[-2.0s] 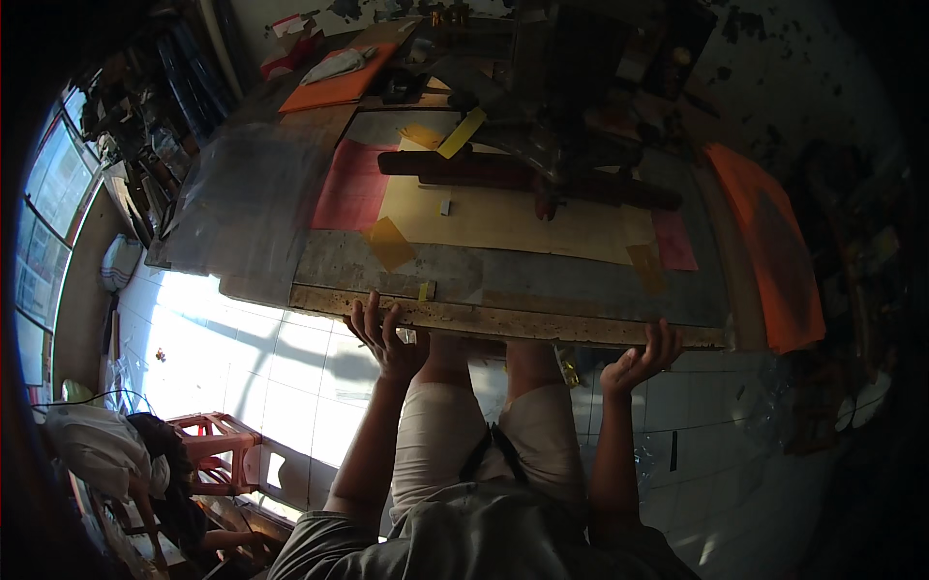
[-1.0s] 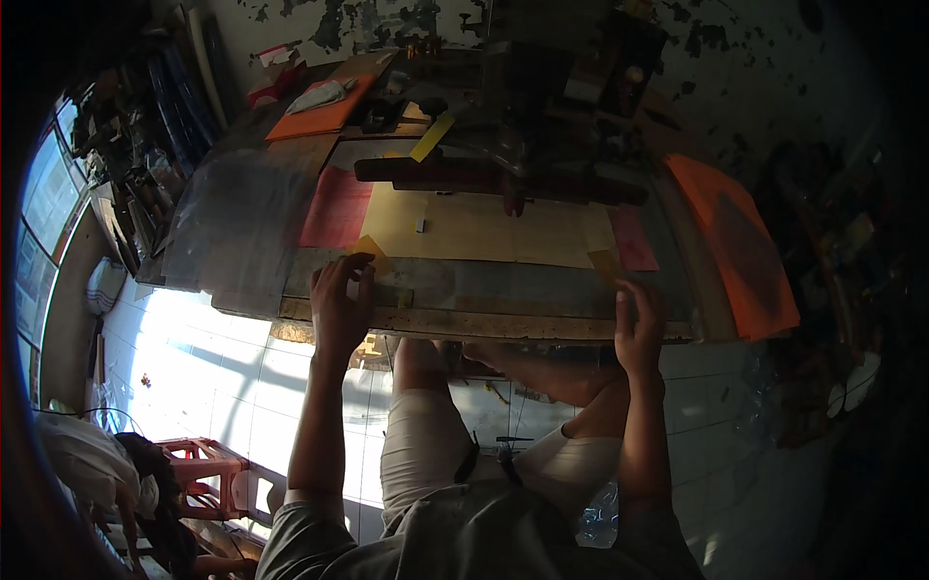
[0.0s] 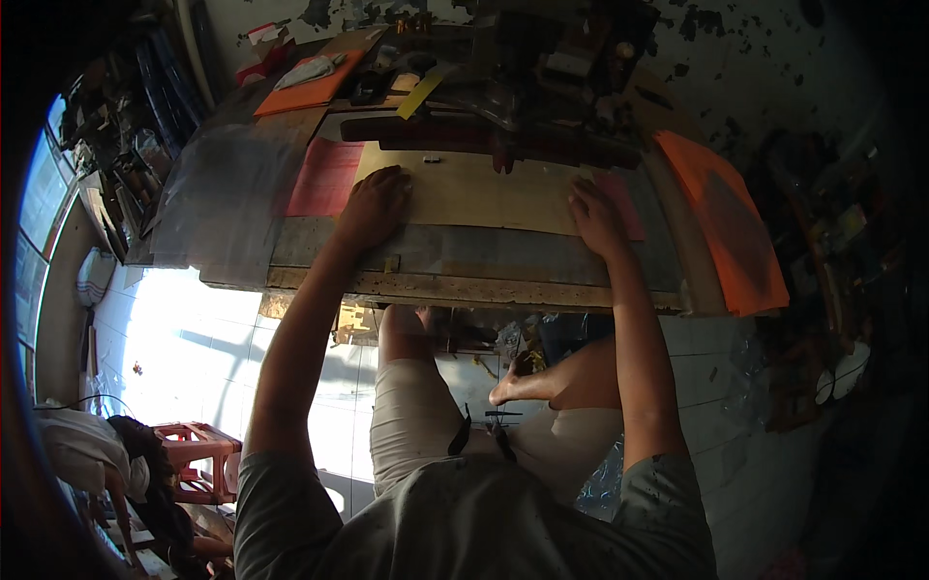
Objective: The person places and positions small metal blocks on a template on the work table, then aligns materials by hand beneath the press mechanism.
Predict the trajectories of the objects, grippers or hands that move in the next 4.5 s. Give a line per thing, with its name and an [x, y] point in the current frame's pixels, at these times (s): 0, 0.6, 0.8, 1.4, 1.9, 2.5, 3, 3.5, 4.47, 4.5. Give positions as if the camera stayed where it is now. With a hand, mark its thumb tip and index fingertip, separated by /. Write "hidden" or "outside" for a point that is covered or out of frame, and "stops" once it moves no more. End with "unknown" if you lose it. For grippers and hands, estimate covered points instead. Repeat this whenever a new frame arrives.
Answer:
left hand: [406, 192]/[405, 177] [413, 192]/[412, 171] [417, 181]/[417, 161] [416, 179]/[419, 164] [417, 181]/[420, 174] [425, 176]/[422, 169] [418, 178]/[414, 169] [419, 176]/[419, 169] [454, 210]/[462, 183] [453, 210]/[462, 183]
right hand: [573, 197]/[575, 182] [571, 201]/[576, 179] [566, 200]/[572, 177] [569, 197]/[570, 176] [570, 198]/[569, 179] [568, 196]/[568, 182] [574, 195]/[571, 183] [573, 196]/[567, 188] [547, 210]/[539, 190] [546, 210]/[538, 190]

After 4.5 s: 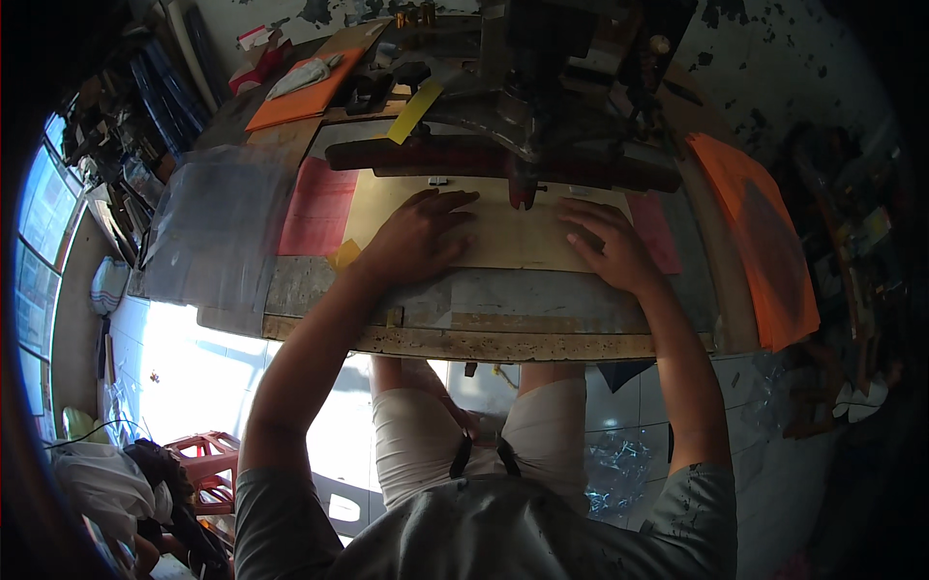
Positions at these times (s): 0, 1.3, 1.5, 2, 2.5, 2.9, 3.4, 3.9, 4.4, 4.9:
left hand: [465, 244]/[474, 211] [469, 237]/[468, 210] [468, 235]/[467, 210] [466, 235]/[461, 207] [459, 234]/[458, 208] [454, 232]/[453, 215] [454, 230]/[451, 216] [452, 230]/[453, 208] [452, 231]/[454, 211] [442, 226]/[438, 215]
right hand: [572, 239]/[563, 215] [571, 244]/[561, 210] [560, 247]/[556, 206] [537, 264]/[538, 208] [573, 234]/[568, 212] [560, 224]/[558, 205] [571, 214]/[562, 200] [574, 222]/[564, 211] [574, 225]/[567, 215] [596, 224]/[598, 222]

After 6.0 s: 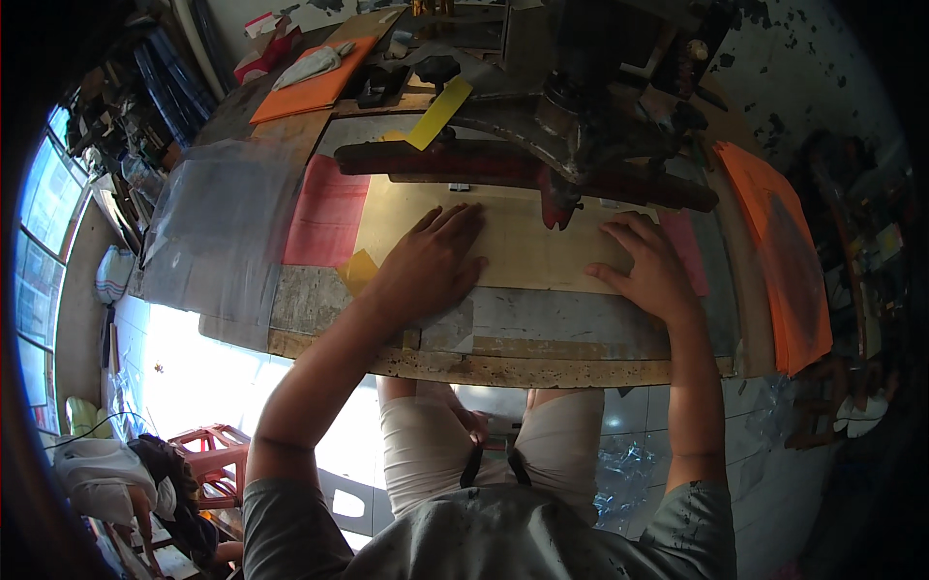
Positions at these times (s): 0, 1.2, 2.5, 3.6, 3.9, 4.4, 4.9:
clear plastic sheet: [533, 267] [539, 268] [544, 269] [543, 260] [533, 244] [515, 278] [515, 278]
left hand: [481, 262]/[478, 219] [479, 256]/[476, 216] [477, 264]/[483, 233] [480, 255]/[477, 234] [433, 220]/[433, 211] unknown
right hand: [593, 271]/[609, 228] [611, 246]/[620, 235] [618, 247]/[624, 234] [621, 237]/[627, 231] [637, 227]/[647, 230] [651, 370]/[673, 337] [660, 358]/[676, 322]

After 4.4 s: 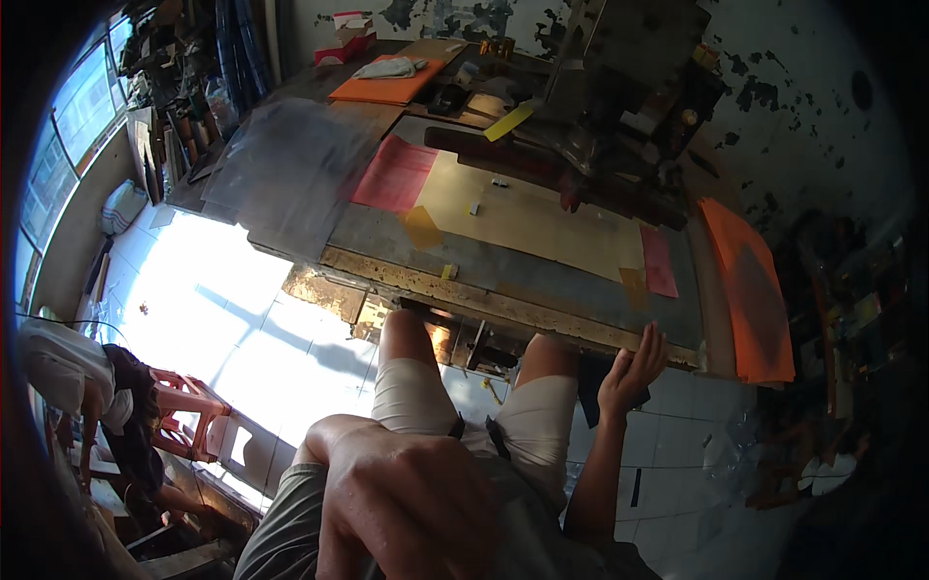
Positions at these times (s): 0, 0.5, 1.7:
left hand: outside outside [409, 307]/[392, 269]
right hand: [627, 350]/[647, 328] [634, 343]/[649, 319] [608, 315]/[616, 295]

